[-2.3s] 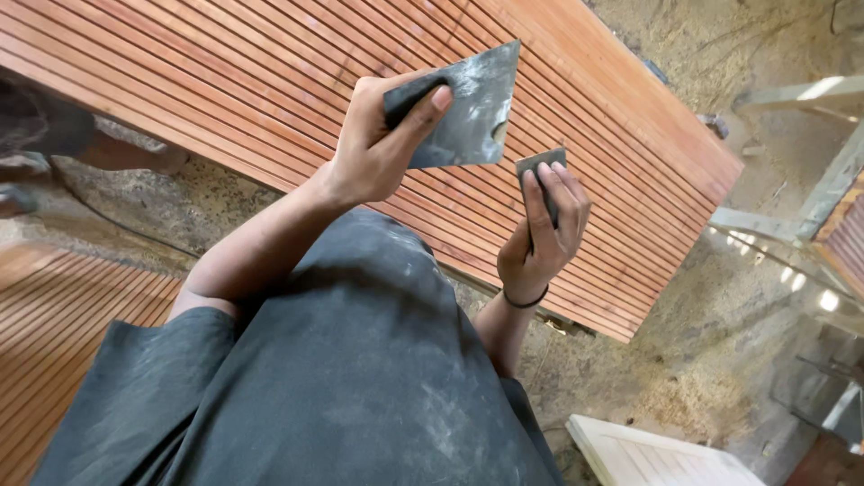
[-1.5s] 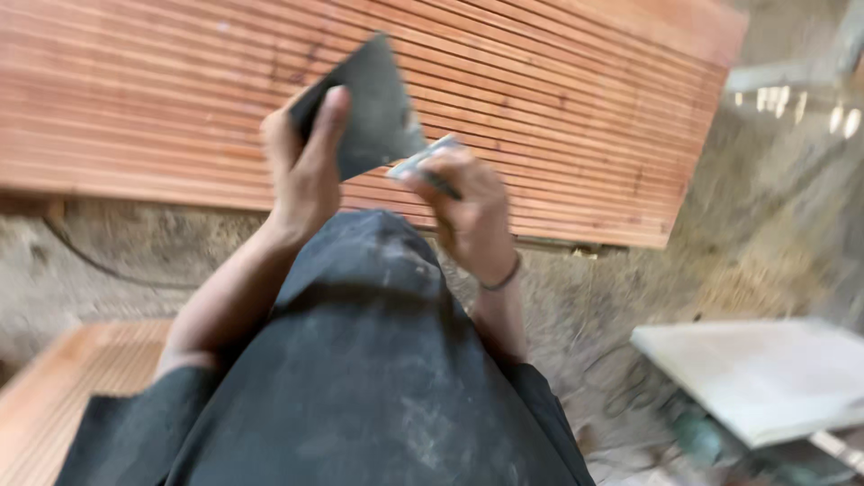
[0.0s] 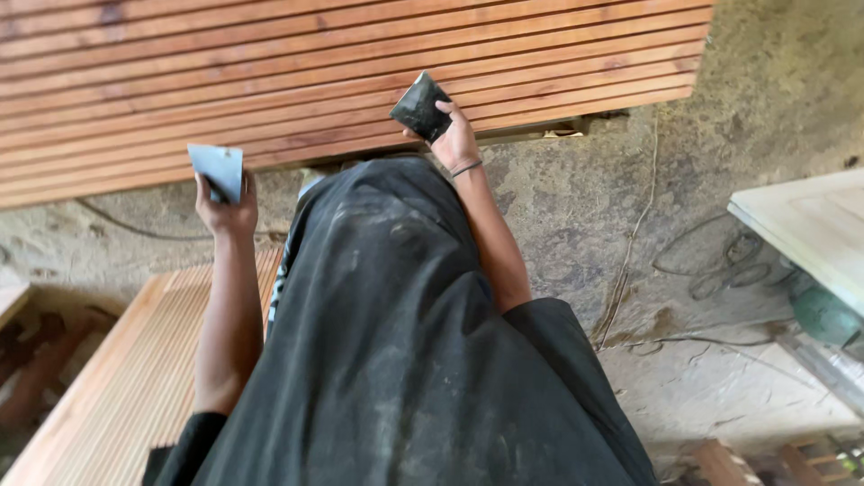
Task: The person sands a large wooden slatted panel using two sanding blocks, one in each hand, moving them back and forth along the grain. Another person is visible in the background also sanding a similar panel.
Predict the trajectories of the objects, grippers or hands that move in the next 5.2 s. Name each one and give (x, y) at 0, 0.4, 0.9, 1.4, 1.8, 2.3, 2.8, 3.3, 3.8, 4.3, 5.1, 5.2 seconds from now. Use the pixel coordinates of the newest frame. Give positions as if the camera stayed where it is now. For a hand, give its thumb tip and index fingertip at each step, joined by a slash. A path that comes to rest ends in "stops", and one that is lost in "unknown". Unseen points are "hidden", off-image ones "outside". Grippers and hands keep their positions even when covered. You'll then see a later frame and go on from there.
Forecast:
large metal putty scraper: (217, 171) (222, 152) (198, 169) (149, 174) (169, 163) (174, 160) (182, 165) stops
small dark putty scraper: (421, 108) (409, 107) (398, 102) outside outside outside outside outside outside outside outside outside
left hand: (191, 176)/(203, 162) (190, 150)/(206, 134) (169, 172)/(180, 156) (127, 184)/(136, 160) (137, 172)/(143, 150) (142, 170)/(153, 149) (150, 173)/(165, 154) (151, 171)/(162, 153) (150, 174)/(161, 157) (150, 173)/(164, 156) (148, 169)/(157, 150) (154, 173)/(164, 155)
right hand: (439, 107)/(420, 91) (427, 100)/(406, 86) (412, 93)/(393, 84) outside outside outside outside outside outside outside outside outside

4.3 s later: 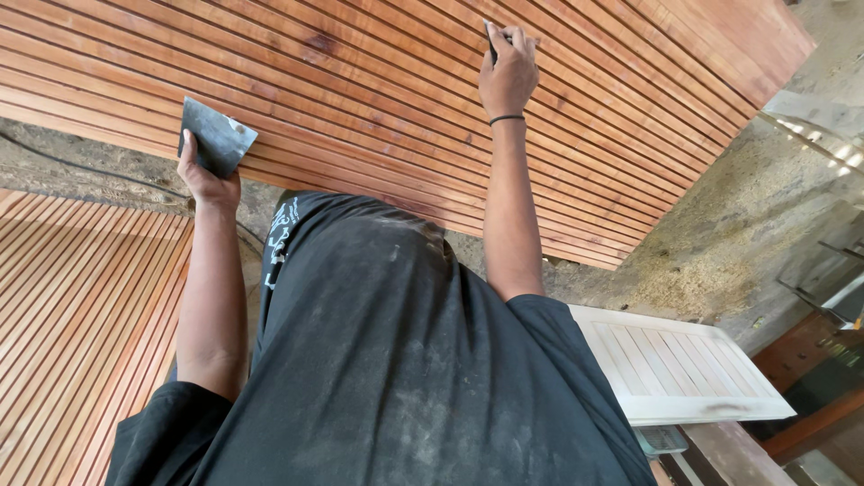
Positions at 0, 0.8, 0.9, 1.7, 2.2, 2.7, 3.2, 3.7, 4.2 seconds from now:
large metal putty scraper: (217, 136) (224, 134) (220, 134) (225, 139) (219, 131) (229, 138) (376, 95) (398, 149) (347, 155)
small dark putty scraper: (491, 45) (510, 47) (489, 35) (492, 54) (504, 51) (471, 38) (473, 131) (467, 197) (472, 198)
left hand: (181, 130)/(196, 112) (186, 128)/(199, 108) (187, 133)/(200, 114) (191, 133)/(204, 116) (184, 129)/(198, 112) (195, 133)/(211, 114) (344, 78)/(351, 68) (358, 126)/(387, 122) (322, 140)/(338, 165)
right hand: (491, 47)/(490, 20) (507, 50)/(506, 28) (491, 44)/(491, 26) (493, 58)/(488, 30) (507, 65)/(495, 38) (475, 43)/(477, 33) (484, 147)/(481, 108) (474, 220)/(458, 195) (461, 223)/(434, 197)

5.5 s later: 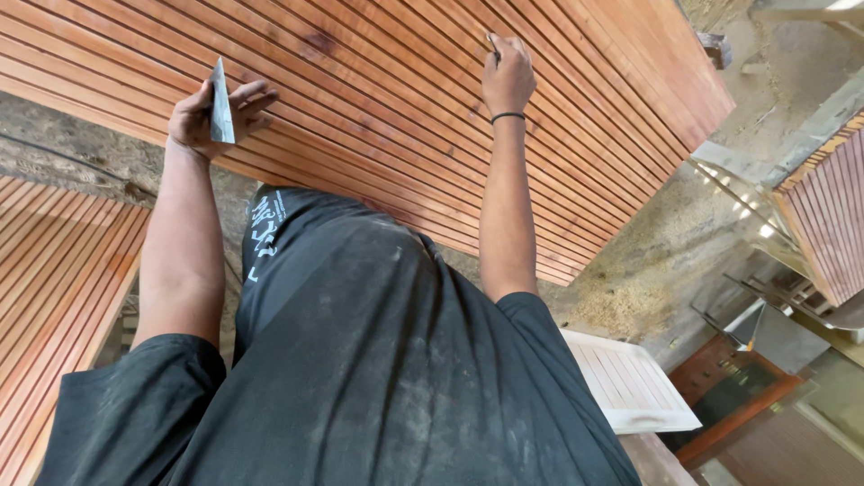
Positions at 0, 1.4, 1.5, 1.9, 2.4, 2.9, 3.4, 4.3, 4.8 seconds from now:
large metal putty scraper: (220, 105) (234, 119) (237, 128) (238, 118) (238, 116) (239, 121) (238, 107) (226, 100) (188, 102)
small dark putty scraper: (494, 49) (492, 52) (490, 68) (504, 70) (514, 47) (509, 46) (532, 52) (463, 138) (421, 178)
left hand: (204, 85)/(241, 82) (227, 92)/(282, 112) (227, 92)/(283, 111) (225, 87)/(281, 102) (230, 91)/(283, 106) (231, 92)/(285, 108) (228, 80)/(284, 100) (213, 74)/(264, 83) (165, 76)/(224, 85)
right hand: (494, 57)/(491, 39) (490, 58)/(485, 40) (488, 61)/(486, 47) (501, 73)/(501, 51) (515, 51)/(513, 31) (508, 51)/(512, 28) (531, 56)/(527, 36) (464, 140)/(459, 115) (421, 186)/(417, 162)

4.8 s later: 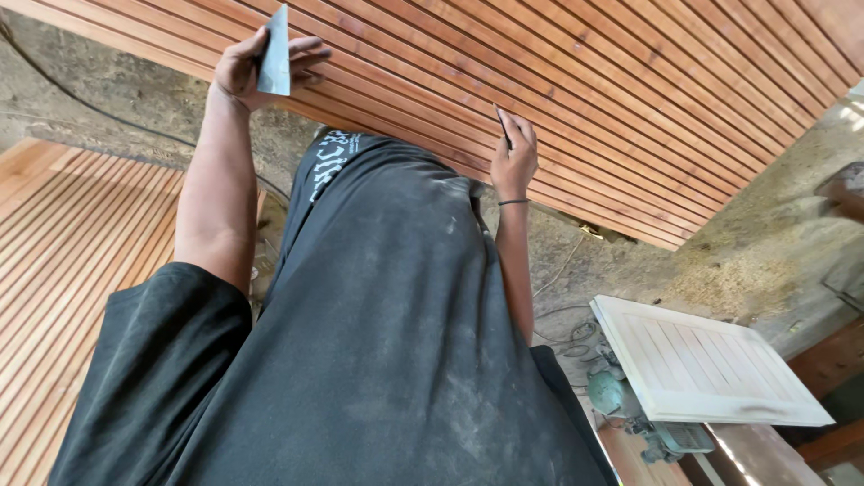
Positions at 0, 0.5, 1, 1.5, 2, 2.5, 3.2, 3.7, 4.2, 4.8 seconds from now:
large metal putty scraper: (275, 57) (250, 44) (257, 52) (261, 52) (257, 49) (256, 48) (257, 48) (261, 40) (257, 41) (435, 49)
small dark putty scraper: (504, 128) (459, 94) (472, 81) (472, 79) (473, 73) (473, 78) (476, 76) (454, 56) (452, 59) (472, 103)
left hand: (255, 29)/(307, 38) (233, 15)/(281, 27) (249, 23)/(296, 42) (252, 24)/(302, 50) (247, 21)/(299, 45) (245, 19)/(293, 38) (246, 18)/(296, 38) (252, 15)/(302, 38) (248, 12)/(299, 35) (420, 19)/(426, 26)
right hand: (504, 138)/(500, 110) (459, 100)/(456, 71) (458, 91)/(462, 58) (455, 95)/(461, 58) (461, 85)/(462, 56) (458, 94)/(463, 57) (474, 81)/(472, 62) (448, 74)/(457, 47) (452, 70)/(458, 47) (472, 111)/(475, 80)

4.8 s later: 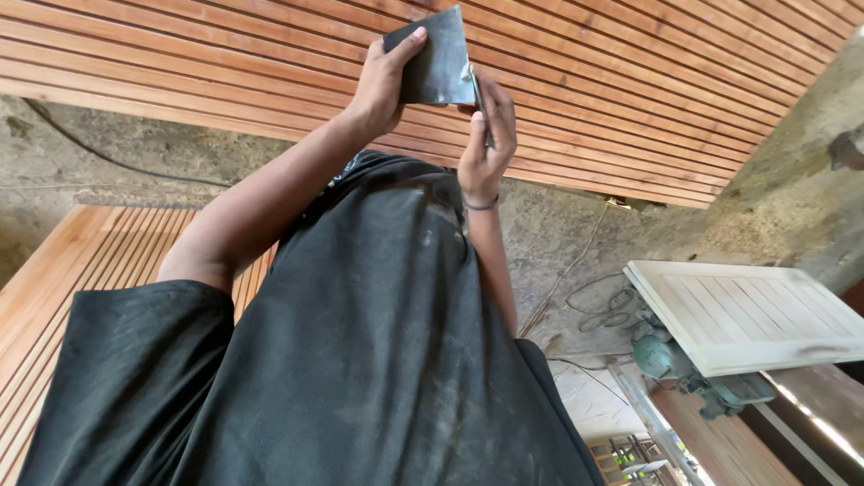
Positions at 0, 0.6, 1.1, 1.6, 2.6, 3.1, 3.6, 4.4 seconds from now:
large metal putty scraper: (435, 59) (414, 49) (330, 24) (285, 80) (292, 80) (300, 78) (299, 84) (296, 69)
small dark putty scraper: (482, 108) (485, 117) (474, 90) (478, 35) (486, 22) (492, 36) (479, 51) (486, 32)
left hand: (416, 33)/(423, 38) (411, 24)/(410, 38) outside (274, 62)/(300, 69) (281, 58)/(304, 62) (287, 58)/(308, 62) (289, 63)/(306, 66) (285, 52)/(323, 63)
right hand: (483, 116)/(481, 84) (480, 132)/(467, 103) (479, 95)/(461, 73) (482, 40)/(471, 26) (490, 23)/(479, 19) (496, 35)/(482, 30) (487, 56)/(475, 43) (491, 41)/(478, 35)

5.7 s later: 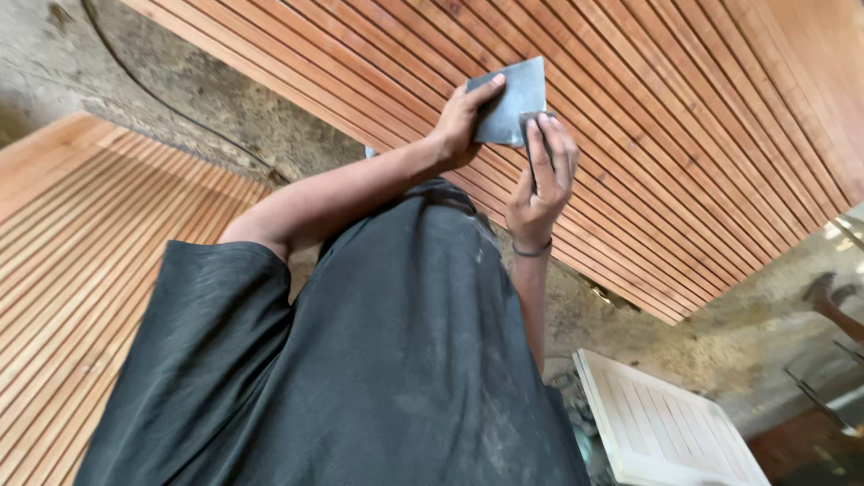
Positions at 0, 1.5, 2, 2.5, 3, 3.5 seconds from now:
large metal putty scraper: (512, 100) (324, 33) (341, 42) (347, 54) (348, 39) (349, 59)
small dark putty scraper: (536, 140) (521, 86) (524, 88) (524, 87) (522, 73) (502, 75)
left hand: (498, 77)/(514, 83) outside (315, 15)/(354, 12) (328, 30)/(367, 26) (325, 19)/(360, 10) (333, 34)/(369, 32)
right hand: (532, 154)/(532, 117) (522, 95)/(517, 72) (504, 99)/(517, 67) (506, 97)/(517, 68) (520, 88)/(522, 57) (495, 92)/(506, 65)

